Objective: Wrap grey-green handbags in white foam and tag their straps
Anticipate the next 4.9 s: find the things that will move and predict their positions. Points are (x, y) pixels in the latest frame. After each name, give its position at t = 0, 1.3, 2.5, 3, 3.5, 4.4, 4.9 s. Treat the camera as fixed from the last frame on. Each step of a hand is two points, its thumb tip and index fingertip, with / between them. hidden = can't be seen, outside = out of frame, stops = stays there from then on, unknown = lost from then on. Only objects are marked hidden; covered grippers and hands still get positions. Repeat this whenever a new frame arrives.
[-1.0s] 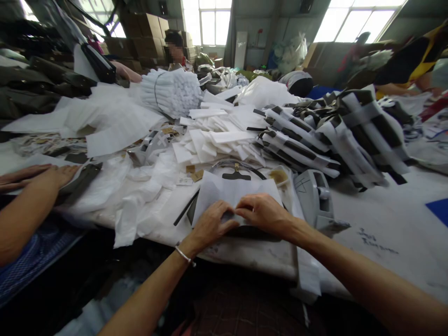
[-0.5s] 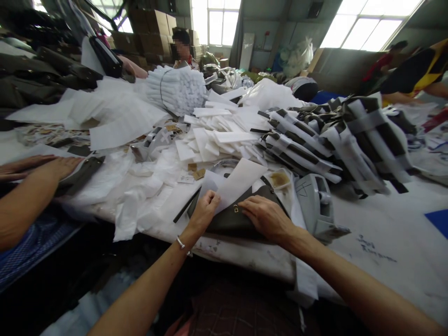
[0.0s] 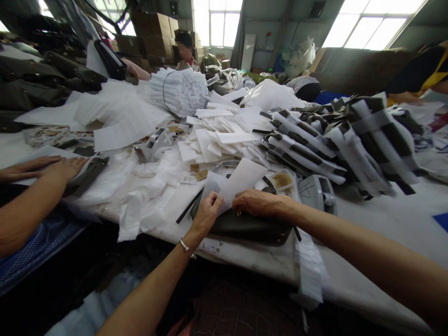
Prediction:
thin white foam sheet: (232, 185) (239, 201) (238, 203) (241, 202) (245, 203) (243, 213) (244, 218)
left hand: (223, 196)/(220, 204) (241, 227)/(245, 221) (244, 234)/(248, 224) (239, 234)/(236, 217) (238, 202)/(240, 202) (237, 190)/(232, 195) (235, 190)/(232, 188)
right hand: (242, 208)/(239, 215) (243, 224)/(239, 220) (246, 206)/(245, 210) (239, 219)/(238, 203) (243, 207)/(239, 199) (244, 189)/(247, 196) (245, 189)/(253, 182)

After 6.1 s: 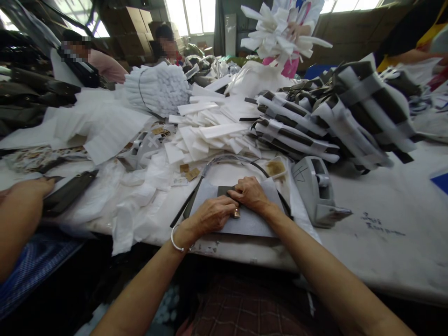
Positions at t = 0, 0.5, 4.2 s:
grey-green handbag: (235, 207) (234, 207) (206, 254)
tied bundle of white foam tubes: (94, 315) (94, 315) outside
left hand: (231, 211)/(237, 216) (235, 232)/(240, 220) outside
right hand: (229, 191)/(238, 197) (232, 204)/(232, 206) (252, 216)/(242, 205)

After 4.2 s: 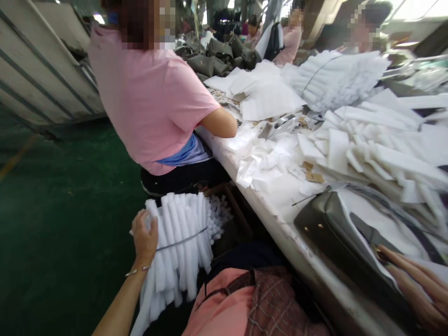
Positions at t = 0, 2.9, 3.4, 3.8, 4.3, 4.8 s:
tied bundle of white foam tubes: (175, 247) (210, 220) (209, 226) (209, 225) (207, 220) (240, 203)
left hand: (154, 218)/(151, 211) (180, 206)/(188, 205) (174, 208)/(182, 203) (196, 193)/(190, 178) (225, 190)/(223, 183) (348, 208)/(385, 199)
right hand: (388, 273)/(372, 250) (238, 226)/(243, 200) (233, 221)/(242, 206) (230, 210)/(239, 189) (268, 239)/(270, 210) outside/(444, 254)

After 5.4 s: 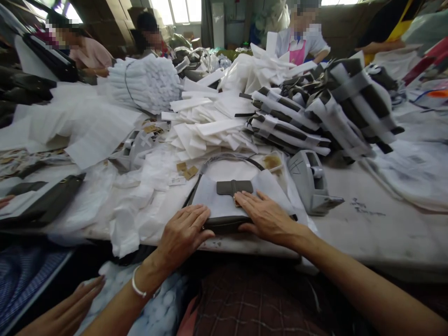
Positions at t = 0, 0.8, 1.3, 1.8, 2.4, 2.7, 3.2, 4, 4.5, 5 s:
rectangular white foam pad: hidden hidden hidden hidden hidden hidden (208, 129) (227, 196) (233, 203) (238, 205)
left hand: (211, 227)/(213, 213) (224, 215)/(233, 205) (211, 213)/(226, 202) (204, 218)/(226, 206) (226, 227)/(244, 216) (228, 226)/(243, 214) (230, 226)/(244, 213) (229, 226)/(245, 214) (230, 226)/(241, 217) (227, 231)/(236, 222)
right hand: (240, 224)/(232, 197) (239, 199)/(236, 202) (250, 216)/(234, 206) (256, 217)/(239, 210) (251, 236)/(244, 204) (233, 154)/(228, 152) (219, 129)/(210, 123) (246, 198)/(234, 193) (239, 215)/(230, 201) (242, 230)/(235, 207)

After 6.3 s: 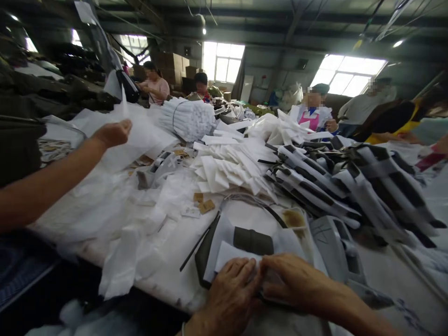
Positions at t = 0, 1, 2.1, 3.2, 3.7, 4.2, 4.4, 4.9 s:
grey-green handbag: (249, 254) (249, 254) (249, 254) (257, 259) (255, 260) (239, 251) stops
rectangular white foam pad: (245, 261) (259, 273) (259, 273) (256, 262) (260, 268) (237, 260) stops
single white foam tube: hidden hidden outside (250, 300) hidden hidden hidden hidden
left hand: (263, 305)/(266, 269) outside (182, 321)/(167, 310) (207, 290)/(201, 298) (247, 287)/(260, 267) (250, 284)/(261, 274) (256, 294)/(265, 277) (257, 292)/(267, 274)

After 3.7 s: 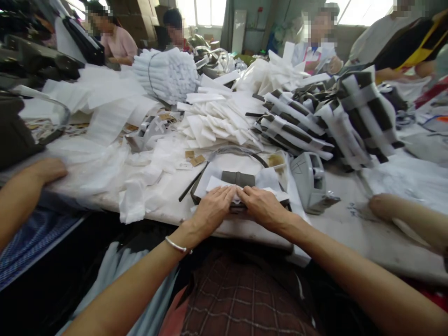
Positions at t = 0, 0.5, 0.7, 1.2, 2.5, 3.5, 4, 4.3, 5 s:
grey-green handbag: (238, 189) (225, 185) stops
rectangular white foam pad: (239, 191) (223, 189) stops
long thin white foam strip: hidden hidden hidden hidden (298, 216) (298, 216) (298, 216) (298, 216) (296, 196)
left hand: (229, 204)/(239, 190) (233, 203)/(242, 196) (237, 207)/(245, 198) (239, 207)/(247, 196) (216, 197)/(230, 191) (223, 201)/(234, 194) (224, 204)/(236, 197) stops
right hand: (247, 200)/(240, 193) (264, 204)/(250, 195) (263, 205)/(251, 195) (263, 205)/(249, 193) (277, 164)/(273, 156) (297, 223)/(300, 218) (319, 218)/(313, 218) (296, 231)/(300, 235) (309, 204)/(305, 208)

